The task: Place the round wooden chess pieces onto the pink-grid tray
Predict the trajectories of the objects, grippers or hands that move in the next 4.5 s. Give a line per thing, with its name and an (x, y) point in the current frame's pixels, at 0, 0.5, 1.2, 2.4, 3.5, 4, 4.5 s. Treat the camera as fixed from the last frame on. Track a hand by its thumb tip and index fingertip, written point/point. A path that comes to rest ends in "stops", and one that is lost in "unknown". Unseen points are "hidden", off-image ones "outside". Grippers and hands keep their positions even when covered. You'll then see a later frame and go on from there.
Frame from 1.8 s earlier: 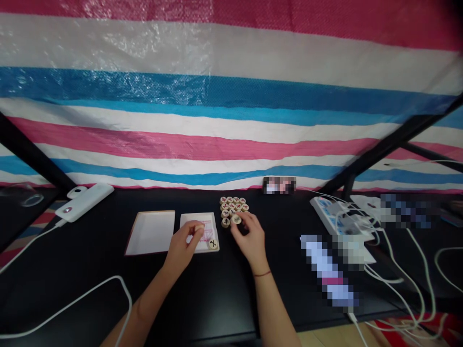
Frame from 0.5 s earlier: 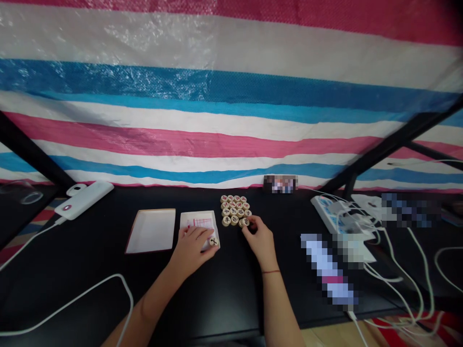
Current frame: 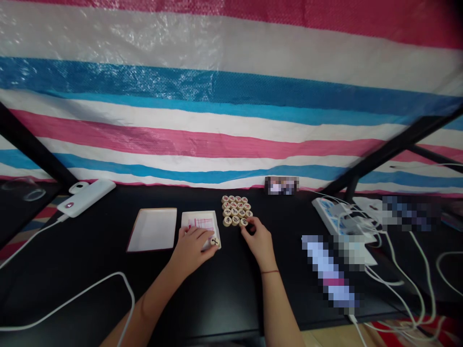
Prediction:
round wooden chess piece: (214, 241) (216, 241) hidden (251, 224) hidden hidden hidden
round wooden chess piece: hidden hidden (214, 246) (209, 232) (252, 225) stops
left hand: (214, 244)/(215, 237) (216, 247)/(219, 239) (213, 248)/(222, 243) (211, 235)/(212, 228) unknown
right hand: (243, 226)/(245, 222) (232, 226)/(228, 221) (221, 229)/(213, 235) (253, 224)/(256, 218) (250, 227)/(253, 221) stops

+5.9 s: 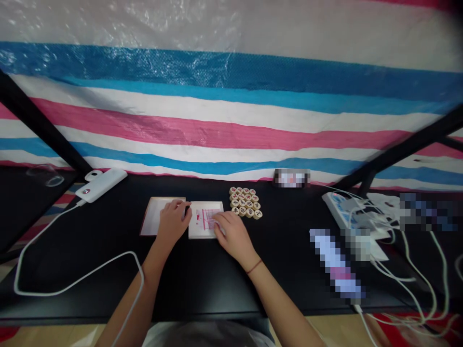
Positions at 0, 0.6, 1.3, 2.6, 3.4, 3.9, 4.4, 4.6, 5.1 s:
folded pink-grid sheet: (207, 220) (202, 220) (249, 232) stops
left hand: (188, 208)/(190, 204) (191, 214)/(193, 209) (198, 236)/(193, 222) (202, 237)/(204, 244) (205, 235)/(203, 243) stops
right hand: (216, 223)/(210, 219) (205, 213)/(207, 209) (251, 232)/(248, 225) (206, 241)/(208, 244) (209, 238)/(211, 243) stops

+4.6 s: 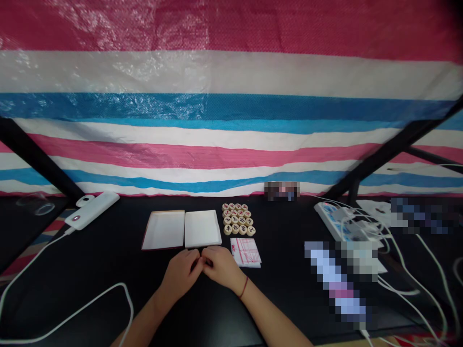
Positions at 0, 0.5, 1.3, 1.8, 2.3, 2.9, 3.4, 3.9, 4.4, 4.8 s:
left hand: (199, 258)/(198, 267) (200, 258)/(198, 268) (200, 258)/(198, 268) (200, 258)/(199, 268) (200, 258)/(199, 269) (200, 258)/(199, 268) (200, 258)/(198, 268) (202, 258)/(197, 270) (202, 239)/(204, 237) (203, 251)/(203, 247)
right hand: (204, 262)/(206, 266) (204, 262)/(207, 266) (204, 262)/(207, 267) (204, 261)/(207, 267) (205, 262)/(207, 267) (204, 262)/(207, 267) (204, 262)/(207, 267) (209, 257)/(212, 266) (240, 258)/(239, 248) (246, 249)/(240, 244)

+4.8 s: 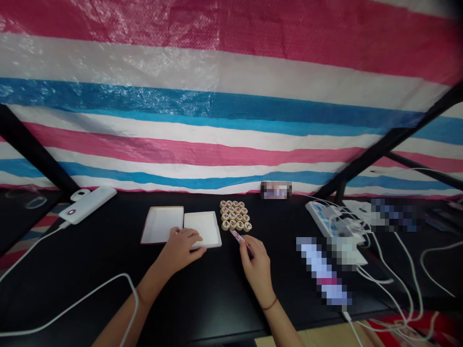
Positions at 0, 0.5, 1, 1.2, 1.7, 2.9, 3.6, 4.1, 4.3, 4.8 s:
folded pink-grid sheet: (239, 238) (202, 236) (202, 232) (202, 233) (201, 232) (203, 230) (203, 230) (203, 230) (203, 230) (207, 244)
white square tray: (202, 229) (200, 230) (201, 230) (201, 230) (201, 230) (201, 230) (201, 230) (201, 230) (201, 230) (205, 239)
round wooden chess piece: (223, 203) (223, 203) (223, 203) (223, 203) (223, 203) hidden hidden hidden hidden (200, 229)
left hand: (202, 244)/(202, 241) (188, 229)/(191, 226) (185, 232)/(192, 227) (184, 233)/(192, 227) (184, 231)/(191, 222) (188, 227)/(186, 218) (193, 232)/(192, 228) (192, 233)/(196, 230) (192, 234)/(197, 231) (196, 244)/(200, 238)
right hand: (243, 242)/(238, 238) (197, 242)/(200, 238) (193, 249)/(199, 238) (192, 249)/(197, 237) (193, 250)/(198, 237) (219, 202)/(220, 197) (220, 203)/(218, 197) (220, 201)/(219, 196) (213, 204)/(211, 198) (202, 234)/(196, 225)

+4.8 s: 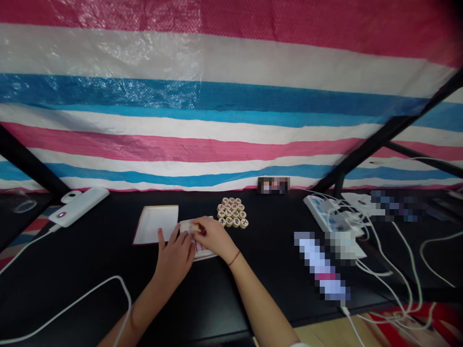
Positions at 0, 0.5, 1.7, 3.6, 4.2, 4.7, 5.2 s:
white square tray: (198, 239) (202, 249) stops
round wooden chess piece: (194, 228) (195, 227) (192, 233) (189, 235) (187, 236) (188, 235) (190, 231)
round wooden chess piece: hidden hidden hidden hidden (223, 195) (223, 187) (200, 225)
left hand: (191, 243)/(195, 237) (184, 219)/(185, 221) (194, 236)/(194, 230) (188, 237)/(194, 233) (187, 237)/(194, 234) (186, 239)/(194, 232) (198, 231)/(202, 218)

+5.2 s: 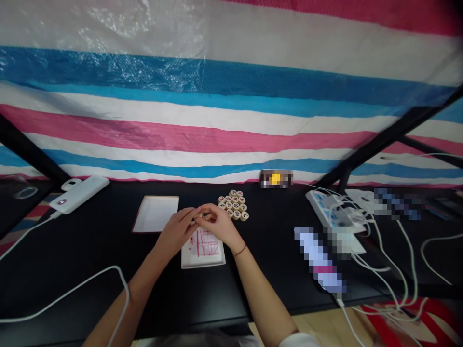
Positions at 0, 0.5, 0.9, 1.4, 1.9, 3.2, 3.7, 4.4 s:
round wooden chess piece: (189, 221) (192, 217) (197, 229) (193, 225) (190, 227) hidden hidden hidden
round wooden chess piece: (200, 216) (216, 206) (211, 211) (202, 224) (198, 228) hidden hidden hidden
round wooden chess piece: (233, 194) (233, 194) (233, 194) (233, 194) (233, 194) (233, 191) (230, 192) (208, 210)
left hand: (198, 221)/(202, 209) (193, 219)/(193, 217) (197, 229)/(197, 230) (194, 228)/(193, 221) (193, 227)/(195, 222) (196, 228)/(204, 221) (197, 231)/(206, 221) (203, 226)/(204, 208)
right hand: (197, 220)/(197, 210) (213, 205)/(215, 203) (207, 212)/(208, 209) (202, 227)/(196, 221) (199, 232)/(196, 229) (233, 190)/(233, 186) (229, 194)/(229, 189) (205, 211)/(205, 202)

